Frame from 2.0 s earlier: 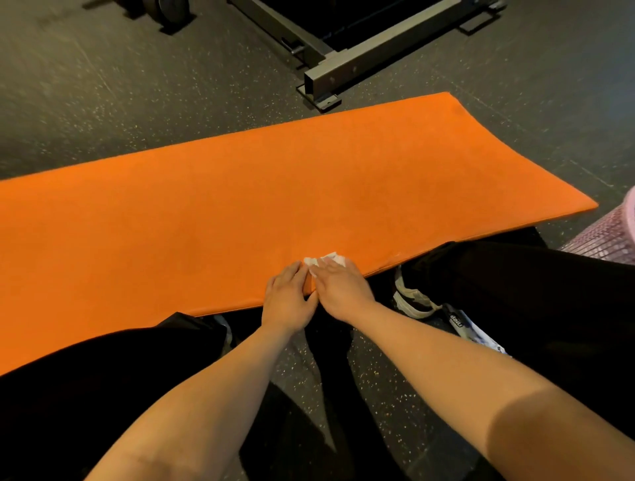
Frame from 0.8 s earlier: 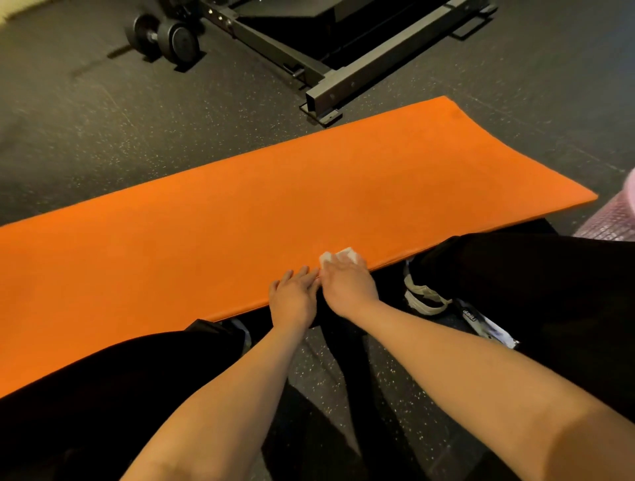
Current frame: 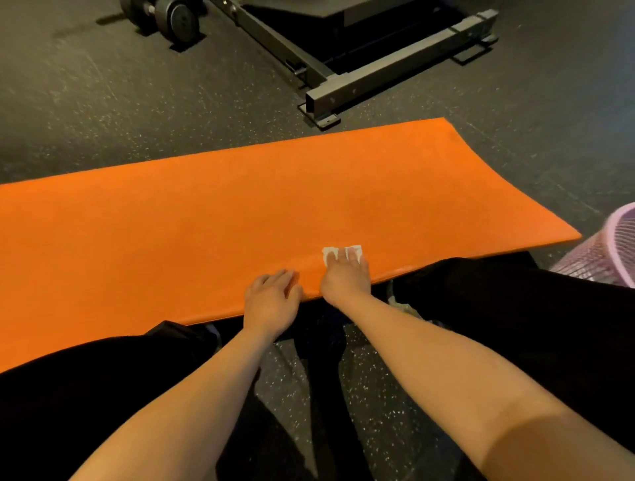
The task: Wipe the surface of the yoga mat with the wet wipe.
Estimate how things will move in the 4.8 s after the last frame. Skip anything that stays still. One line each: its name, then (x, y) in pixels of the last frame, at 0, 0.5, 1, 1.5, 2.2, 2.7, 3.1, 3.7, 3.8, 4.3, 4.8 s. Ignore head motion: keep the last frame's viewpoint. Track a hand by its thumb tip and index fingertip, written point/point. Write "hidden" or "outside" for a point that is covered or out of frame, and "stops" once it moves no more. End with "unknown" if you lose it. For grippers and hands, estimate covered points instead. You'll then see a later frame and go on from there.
white wet wipe: (342, 255) (332, 249) (337, 263) (321, 277) (319, 285) (311, 283) (320, 254) (325, 256) (301, 268) (308, 255) (319, 246)
left hand: (297, 283)/(290, 269) (285, 288)/(282, 274) (296, 300)/(290, 280) (288, 293)/(289, 281) (292, 300)/(294, 288) (291, 301)/(292, 282) (294, 275)/(291, 263) (293, 280)/(288, 265) (292, 279)/(288, 265) (299, 265)/(297, 251) (298, 270)/(295, 253)
right hand: (333, 272)/(332, 248) (320, 266)/(321, 245) (325, 280)/(327, 259) (308, 292)/(306, 276) (307, 296)/(303, 283) (304, 294)/(303, 279) (319, 271)/(316, 249) (319, 277)/(320, 252) (298, 287)/(295, 263) (309, 273)/(301, 250) (325, 266)/(320, 240)

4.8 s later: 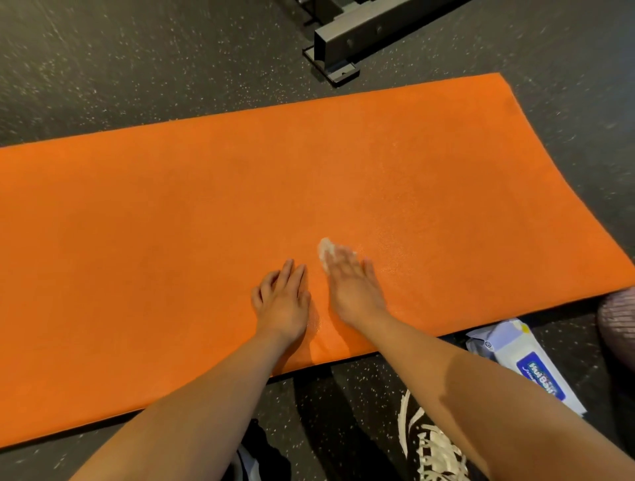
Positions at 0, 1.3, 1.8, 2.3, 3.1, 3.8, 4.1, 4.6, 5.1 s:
white wet wipe: (332, 253) (341, 227) (345, 224) (336, 218) (357, 208) (320, 207) (321, 212) (310, 203) (316, 190)
left hand: (305, 287)/(300, 262) (296, 259)/(294, 237) (295, 260)/(292, 239) (293, 250)/(291, 230) (299, 239)/(294, 219) (302, 232)/(298, 212) (303, 230)/(298, 214) (300, 222)/(298, 204) (304, 208)/(300, 188)
right hand: (339, 279)/(334, 245) (338, 250)/(339, 221) (331, 244)/(342, 220) (327, 242)/(332, 214) (351, 227)/(358, 205) (324, 233)/(320, 204) (318, 239)/(316, 205) (307, 228)/(301, 202) (315, 211)/(312, 186)

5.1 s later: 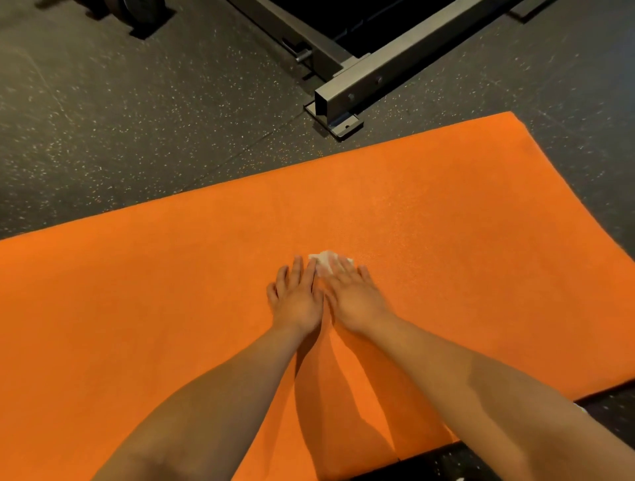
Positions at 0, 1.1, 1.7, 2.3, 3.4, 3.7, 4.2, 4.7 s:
white wet wipe: (328, 262) (370, 231) (325, 244) (346, 225) (356, 211) (347, 206) (365, 189) (342, 171)
left hand: (317, 283)/(311, 259) (314, 271)/(308, 248) (313, 271)/(308, 248) (313, 257)/(304, 234) (308, 250)/(303, 230) (310, 239)/(304, 219) (313, 222)/(306, 204) (314, 198)/(307, 179)
right hand: (329, 286)/(324, 257) (351, 253)/(361, 227) (318, 269)/(316, 242) (340, 249)/(343, 223) (345, 235)/(351, 210) (341, 226)/(343, 204) (356, 207)/(361, 187) (334, 195)/(336, 166)

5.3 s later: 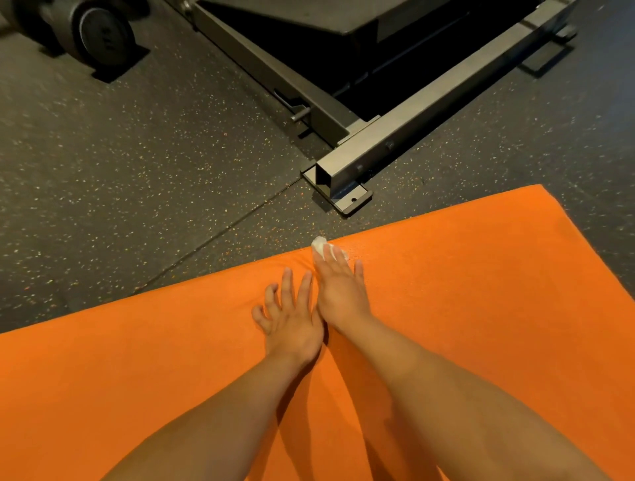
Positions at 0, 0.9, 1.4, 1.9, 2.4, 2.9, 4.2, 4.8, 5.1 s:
white wet wipe: (325, 249) (341, 427) outside outside outside outside outside outside outside
left hand: (315, 303)/(307, 272) (321, 455)/(317, 419) outside outside outside outside outside outside outside
right hand: (325, 278)/(318, 243) (333, 464)/(319, 424) outside outside outside outside outside outside outside

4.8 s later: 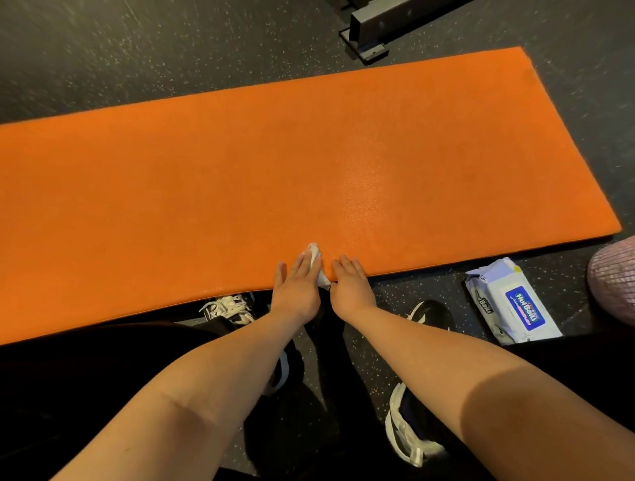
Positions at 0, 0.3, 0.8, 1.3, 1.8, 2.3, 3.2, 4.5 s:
white wet wipe: (316, 264) (311, 267) (311, 266) (310, 260) (309, 257) (311, 248) (314, 260) (320, 265)
left hand: (312, 284)/(315, 251) (312, 288)/(308, 254) (311, 289)/(311, 254) (317, 287)/(313, 253) (314, 285)/(312, 253) (319, 275)/(315, 244) (313, 290)/(319, 253) (306, 256)/(307, 249)
right hand: (338, 282)/(338, 256) (335, 284)/(335, 255) (332, 279)/(331, 257) (323, 275)/(322, 254) (322, 268)/(327, 249) (325, 257)/(329, 239) (334, 264)/(338, 248) (328, 254)/(331, 244)

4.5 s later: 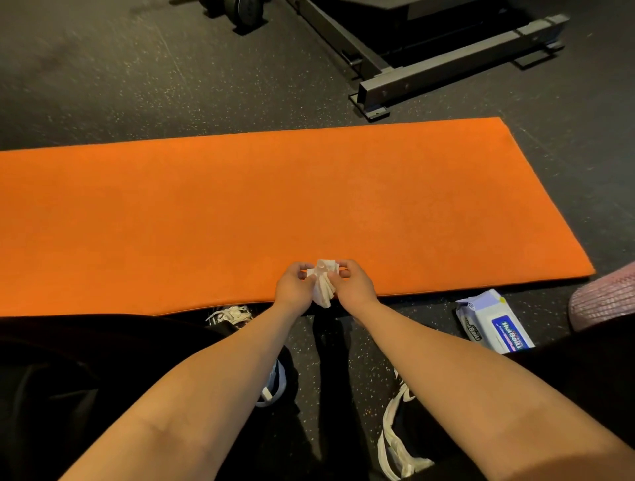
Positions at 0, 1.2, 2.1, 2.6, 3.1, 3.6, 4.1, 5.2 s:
white wet wipe: (323, 281) (330, 277) (333, 273) (325, 271) (323, 269) (317, 264) (325, 259) (327, 276)
left hand: (312, 272)/(312, 267) (310, 265)/(303, 260) (321, 280)/(322, 271) (316, 264)/(315, 276) (320, 270)/(322, 264) (307, 293)/(299, 269) (302, 290)/(298, 279) (297, 280)/(298, 269)
right hand: (331, 270)/(334, 263) (348, 263)/(344, 265) (348, 281)/(338, 267) (329, 263)/(333, 271) (323, 268)/(325, 270) (312, 282)/(306, 265) (311, 276)/(312, 262) (325, 295)/(312, 277)

